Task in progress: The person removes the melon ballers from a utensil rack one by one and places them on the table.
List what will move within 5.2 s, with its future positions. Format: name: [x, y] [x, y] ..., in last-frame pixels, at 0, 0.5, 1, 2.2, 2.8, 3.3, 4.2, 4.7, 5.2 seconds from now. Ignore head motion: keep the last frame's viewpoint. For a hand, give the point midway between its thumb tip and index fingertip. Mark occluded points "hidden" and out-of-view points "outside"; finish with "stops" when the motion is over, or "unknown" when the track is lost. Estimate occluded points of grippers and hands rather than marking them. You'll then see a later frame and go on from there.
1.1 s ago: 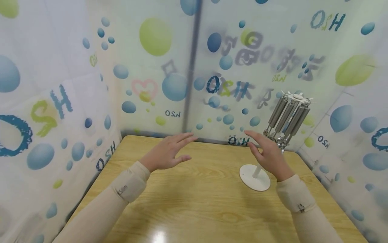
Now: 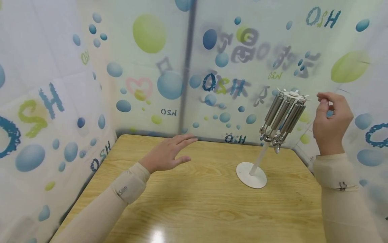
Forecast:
left hand: [190, 150] [196, 148] [215, 144] [237, 136] [259, 128] [266, 126] [271, 119] [275, 115] [274, 114]
right hand: [318, 95] [311, 94] [309, 95] [304, 99] [314, 97] [305, 93] [298, 97] stops

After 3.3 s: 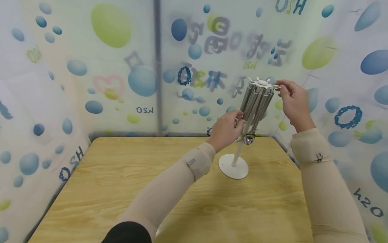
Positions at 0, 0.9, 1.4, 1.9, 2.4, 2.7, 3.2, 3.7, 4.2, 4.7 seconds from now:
steel melon baller scoop: [245, 112] [245, 112] [247, 111] [245, 112] [243, 113] [242, 112] [240, 113] [234, 114] [226, 118] [215, 127]
left hand: [241, 117] [245, 110] [248, 106] [247, 106] [247, 105] [246, 105] [244, 105] [236, 105] [227, 111] [216, 119]
right hand: [276, 82] [270, 86] stops

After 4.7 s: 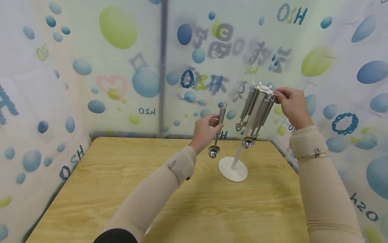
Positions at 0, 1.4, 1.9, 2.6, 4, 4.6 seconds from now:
steel melon baller scoop: [218, 130] [209, 159] [208, 166] [207, 170] [207, 172] [218, 182]
left hand: [219, 121] [208, 148] [205, 154] [206, 162] [202, 164] [204, 151]

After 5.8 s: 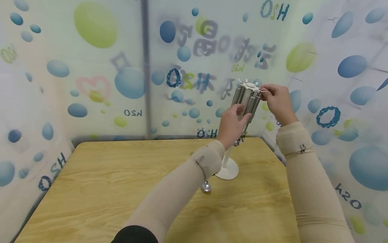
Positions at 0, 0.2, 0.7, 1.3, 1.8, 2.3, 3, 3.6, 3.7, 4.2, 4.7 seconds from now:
steel melon baller scoop: [246, 114] [246, 114] [246, 114] [244, 116] [239, 120] [224, 129] [204, 139] [189, 150] [188, 151] [183, 163] [183, 171]
left hand: [244, 109] [247, 107] [248, 107] [249, 105] [242, 111] [227, 118] [207, 125] [191, 135] [190, 136] [185, 147] [184, 156]

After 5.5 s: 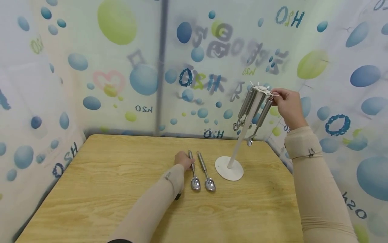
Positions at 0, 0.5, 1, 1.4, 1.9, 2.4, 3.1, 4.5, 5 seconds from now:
steel melon baller scoop: [193, 171] [200, 174] [222, 187] stops
steel melon baller scoop: [260, 122] [260, 122] [260, 122] [260, 122] [260, 122] [260, 122] [260, 120] [246, 126] [225, 129]
left hand: [190, 160] [191, 158] [211, 136] [230, 133] [243, 123] [252, 113] [260, 109] [248, 116] [227, 117]

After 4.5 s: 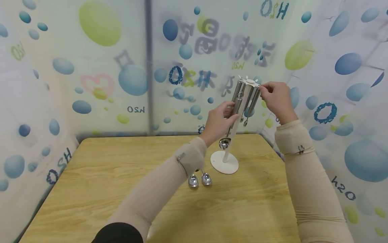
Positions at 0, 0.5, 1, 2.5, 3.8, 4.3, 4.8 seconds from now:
steel melon baller scoop: [233, 119] [214, 124] [195, 131] [177, 159] [176, 169] stops
left hand: [235, 110] [216, 112] [197, 119] [174, 147] [171, 159] [172, 161] [170, 157]

